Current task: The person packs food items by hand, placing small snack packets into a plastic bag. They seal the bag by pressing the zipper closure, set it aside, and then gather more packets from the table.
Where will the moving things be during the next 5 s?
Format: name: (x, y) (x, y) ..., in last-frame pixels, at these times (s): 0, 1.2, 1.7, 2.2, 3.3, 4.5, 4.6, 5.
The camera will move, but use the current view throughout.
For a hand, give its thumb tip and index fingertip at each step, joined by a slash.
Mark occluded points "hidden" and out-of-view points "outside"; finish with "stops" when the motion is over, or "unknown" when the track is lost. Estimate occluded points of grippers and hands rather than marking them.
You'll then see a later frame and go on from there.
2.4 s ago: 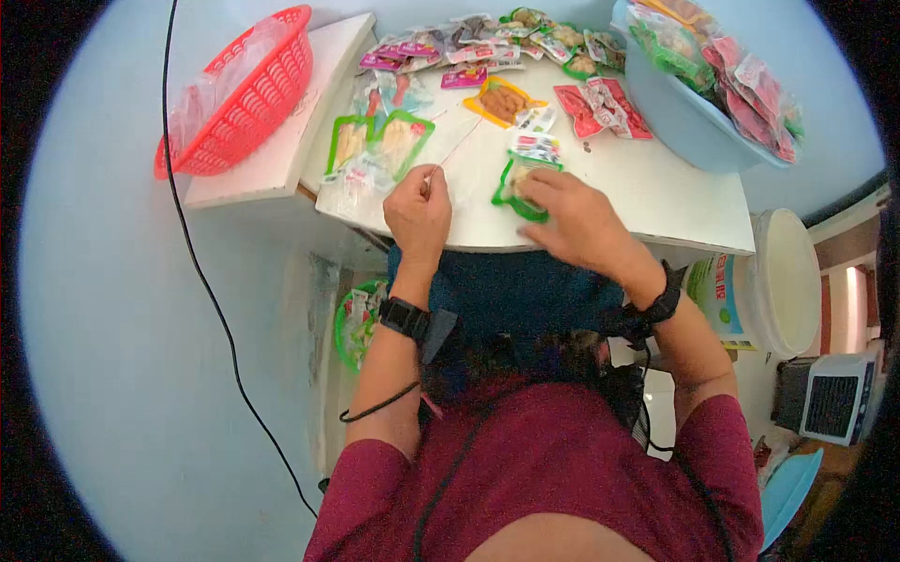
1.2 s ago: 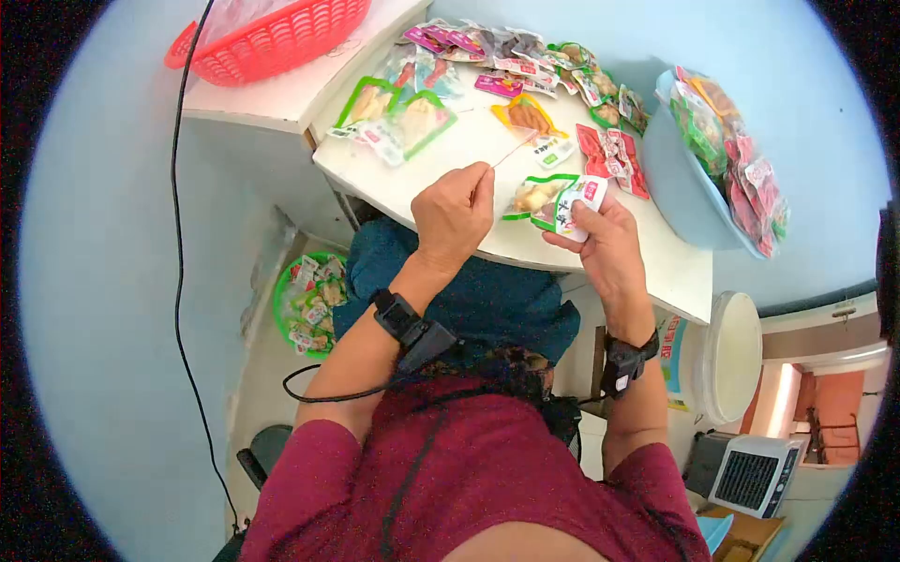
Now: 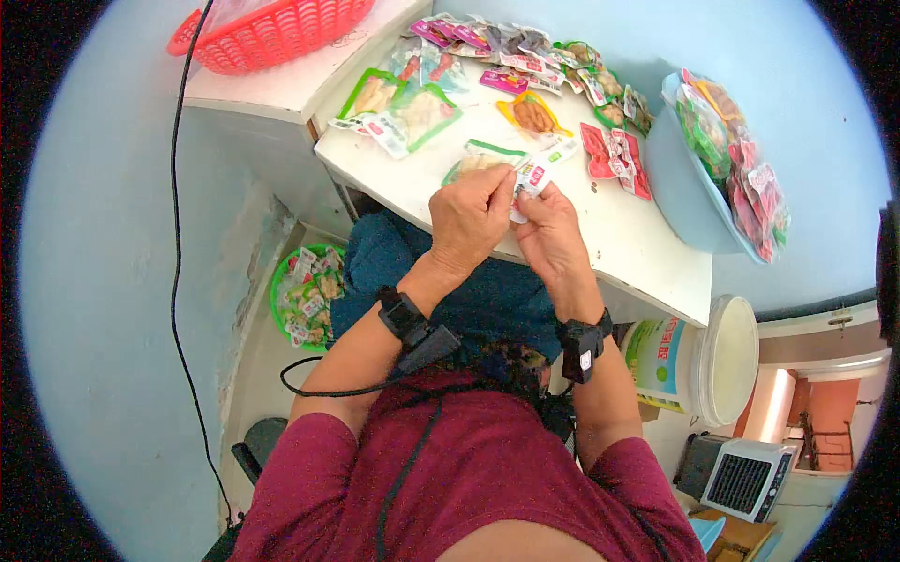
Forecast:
green-edged snack packet: (494, 171) (421, 174) (424, 170) (423, 169) (431, 173) stops
green-edged snack packet: (600, 86) (600, 86) (600, 86) (600, 79) (595, 208) (564, 218) (556, 212) (524, 177)
left hand: (513, 177)/(508, 166) (505, 170)/(504, 165) (506, 172)/(504, 169) (505, 174)/(503, 171) (505, 176)/(502, 174) (509, 179)/(509, 169) (512, 178)/(512, 167) (527, 179)/(529, 168)
right hand: (519, 189)/(515, 166) (486, 211)/(477, 210) (583, 130)/(574, 132) (592, 89)/(595, 88) (627, 239)/(621, 226) (604, 225)/(600, 216) (590, 217)/(586, 209) (556, 185)/(547, 174)

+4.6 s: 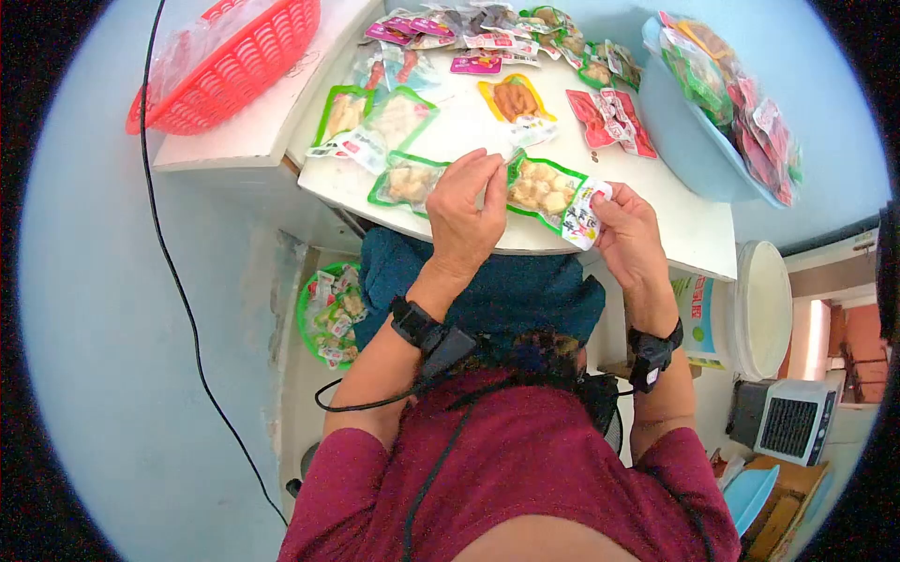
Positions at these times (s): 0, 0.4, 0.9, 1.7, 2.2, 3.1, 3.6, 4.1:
clear plastic zip bag: (444, 167) (446, 168) (455, 159) (455, 157) (465, 160) (464, 155) (466, 160) (463, 163)
green-edged snack packet: (413, 185) (413, 186) (418, 179) (423, 174) stops
green-edged snack packet: (557, 197) (512, 167) (477, 137) (473, 140) (465, 131) (469, 121) (478, 134) (475, 143)
green-edged snack packet: (565, 39) (565, 39) (565, 39) (565, 39) (565, 39) (562, 39) (593, 82) (590, 199)
left hand: (501, 171)/(499, 160) (516, 171)/(516, 158) (533, 186)/(534, 171) (521, 184)/(522, 169) (513, 186)/(514, 174) (519, 199)/(517, 177) (514, 195)/(516, 185) (519, 183)/(517, 171)
right hand: (595, 194)/(589, 186) (551, 168)/(539, 157) (521, 139)/(516, 138) (509, 162)/(499, 162) (588, 119)/(580, 119) (560, 50)/(563, 55) (621, 89)/(611, 89) (627, 213)/(612, 200)

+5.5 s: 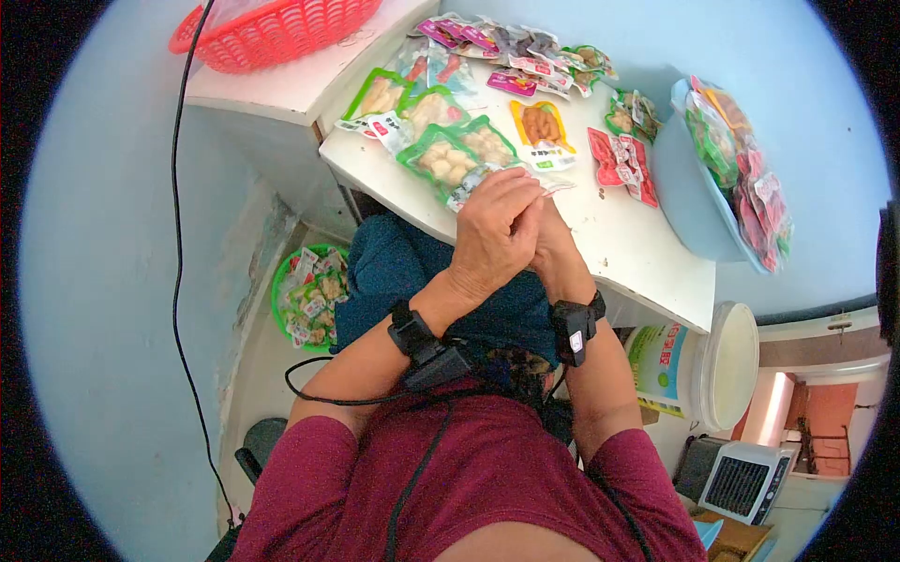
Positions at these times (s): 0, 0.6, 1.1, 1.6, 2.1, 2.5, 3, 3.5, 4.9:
clear plastic zip bag: (475, 167) (481, 167) (481, 165) (480, 161) (478, 161) (487, 166) (487, 167) (495, 171) (488, 162)
green-edged snack packet: (489, 148) (503, 151) (497, 149) (497, 146) (500, 150) (506, 155) (510, 159) (518, 161) (498, 134)
green-edged snack packet: (451, 167) (453, 166) (457, 158) (455, 147) (457, 153) (471, 168) (473, 173) (483, 177) (471, 161)
green-edged snack packet: (622, 118) (622, 118) (622, 118) (624, 104) (609, 104) (624, 201) (595, 219) (593, 222) (528, 172)
left hand: (536, 200)/(539, 187) (519, 200)/(520, 187) (512, 205)/(513, 192) (514, 215)/(517, 195) (510, 208)/(513, 195) (512, 206)/(514, 193) (512, 205)/(513, 194) (534, 217)/(538, 199) (543, 196)/(545, 186)
right hand: (513, 180)/(503, 178) (500, 202)/(489, 203) (602, 138)/(610, 139) (598, 125)/(608, 123) (625, 95)/(634, 103) (627, 197)/(636, 202) (640, 221)/(637, 198) (607, 225)/(623, 196) (545, 199)/(544, 179)

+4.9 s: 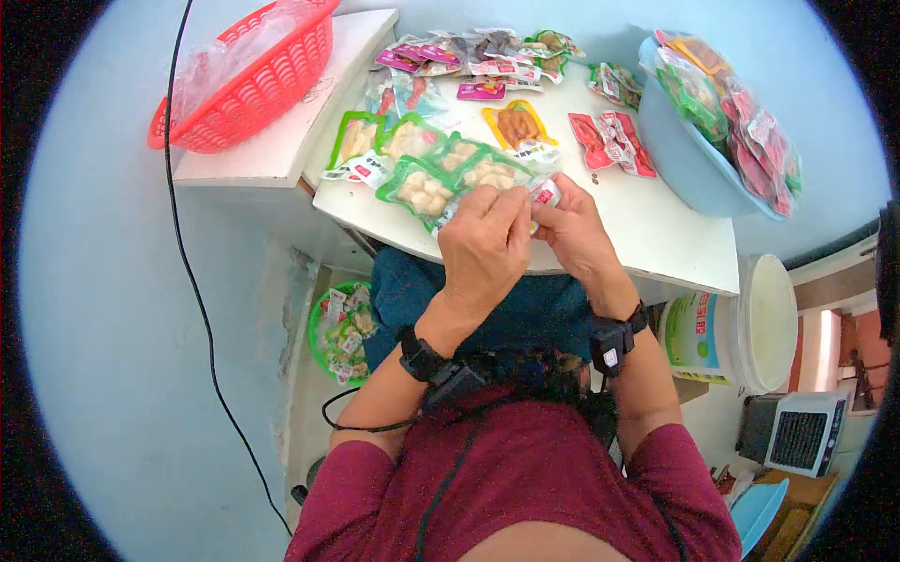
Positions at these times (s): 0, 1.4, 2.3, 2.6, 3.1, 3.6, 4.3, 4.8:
clear plastic zip bag: (458, 184) (458, 187) (471, 190) (467, 190) (472, 134) (554, 193) (556, 185) (548, 191)
green-edged snack packet: (427, 195) (441, 202) (444, 203) (443, 204) (450, 180) (527, 247) (531, 242) (523, 237)
green-edged snack packet: (506, 180) (476, 167) (489, 174) (488, 176) (503, 164) (593, 242) (604, 242) (593, 242)
left hand: (520, 204)/(520, 193) (519, 258)/(527, 240) (502, 259)/(508, 244) (499, 261)/(505, 247) (384, 111)/(384, 106) (445, 120)/(452, 114) (426, 109)/(441, 78) (440, 132)/(443, 87)
right hand: (530, 202)/(526, 182) (502, 168)/(516, 159) (542, 179)/(545, 177) (551, 169)/(556, 140) (564, 64)/(561, 73) (641, 113)/(644, 131) (660, 118)/(653, 120) (647, 131)/(641, 139)

